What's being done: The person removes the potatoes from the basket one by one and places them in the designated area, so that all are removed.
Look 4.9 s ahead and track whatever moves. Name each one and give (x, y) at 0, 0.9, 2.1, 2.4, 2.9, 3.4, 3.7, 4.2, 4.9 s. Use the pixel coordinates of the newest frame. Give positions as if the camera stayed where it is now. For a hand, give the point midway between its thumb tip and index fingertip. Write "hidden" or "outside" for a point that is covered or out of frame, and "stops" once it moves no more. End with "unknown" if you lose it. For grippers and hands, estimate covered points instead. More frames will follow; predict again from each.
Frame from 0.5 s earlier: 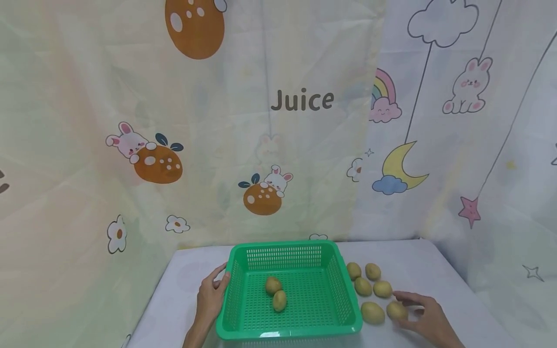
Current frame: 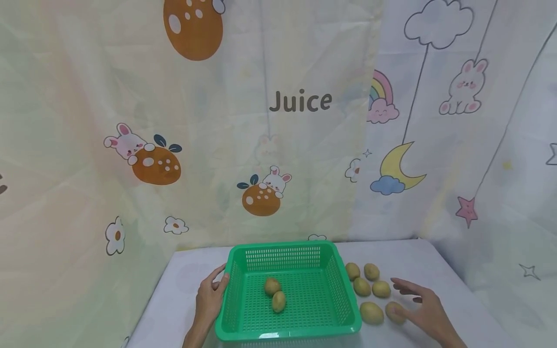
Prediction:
right hand: (393, 293) (361, 266) (299, 250) (289, 257) (281, 279) (278, 287) (277, 291) (279, 293) (283, 294)

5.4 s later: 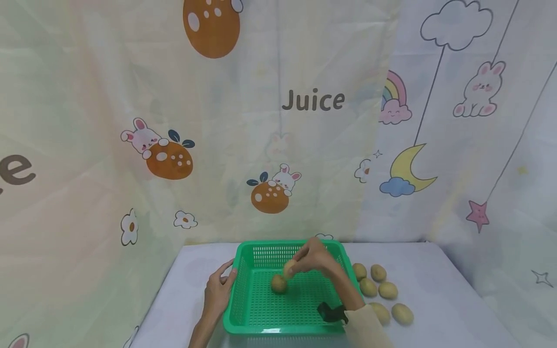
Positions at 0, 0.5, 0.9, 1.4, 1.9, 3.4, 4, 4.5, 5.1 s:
yellow potato: (291, 269) (303, 265) (311, 264) (322, 264) (333, 267) (349, 283) (359, 286) (371, 291) (381, 308)
right hand: (292, 270) (307, 265) (315, 263) (327, 263) (339, 266) (356, 284) (366, 287) (379, 293) (389, 309)

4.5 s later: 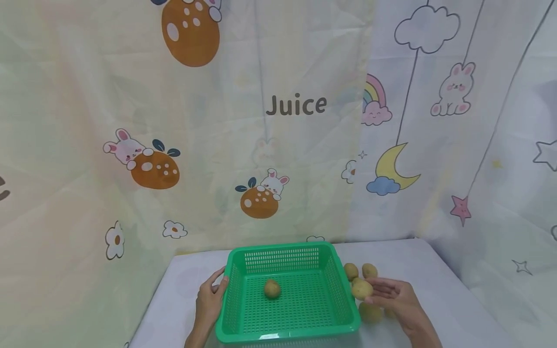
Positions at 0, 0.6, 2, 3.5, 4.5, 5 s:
yellow potato: (361, 289) (372, 305) (381, 337) stops
right hand: (370, 291) (380, 306) (384, 337) (385, 340) (388, 337) (393, 326)

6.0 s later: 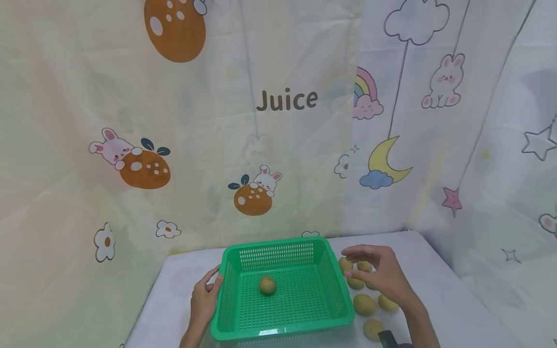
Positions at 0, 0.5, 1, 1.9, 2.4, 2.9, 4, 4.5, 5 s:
right hand: (348, 264) (316, 247) (292, 240) (269, 248) (265, 257) (267, 268) (270, 284) (269, 288) (269, 289)

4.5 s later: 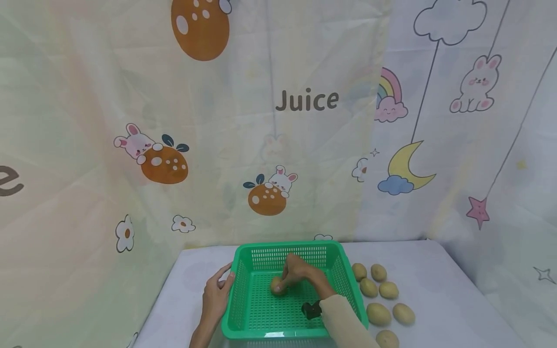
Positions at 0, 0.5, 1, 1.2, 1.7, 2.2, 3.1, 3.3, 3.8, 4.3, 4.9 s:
brownish potato: (278, 286) (278, 286) (279, 284) (278, 282) (276, 280) (275, 278) (286, 276) (291, 276) (307, 272) (320, 275) (337, 279)
right hand: (280, 289) (281, 291) (281, 287) (280, 285) (278, 282) (277, 281) (290, 279) (294, 279) (308, 276) (322, 279) (339, 283)

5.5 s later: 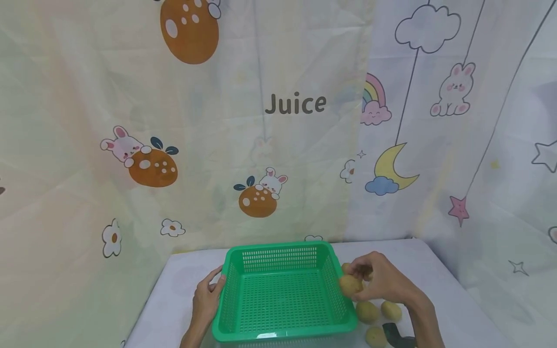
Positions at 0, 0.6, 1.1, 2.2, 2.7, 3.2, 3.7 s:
brownish potato: (350, 286) (369, 295) (380, 305) (401, 327) (404, 336) stops
right hand: (352, 290) (371, 300) (383, 309) (406, 331) (410, 335) stops

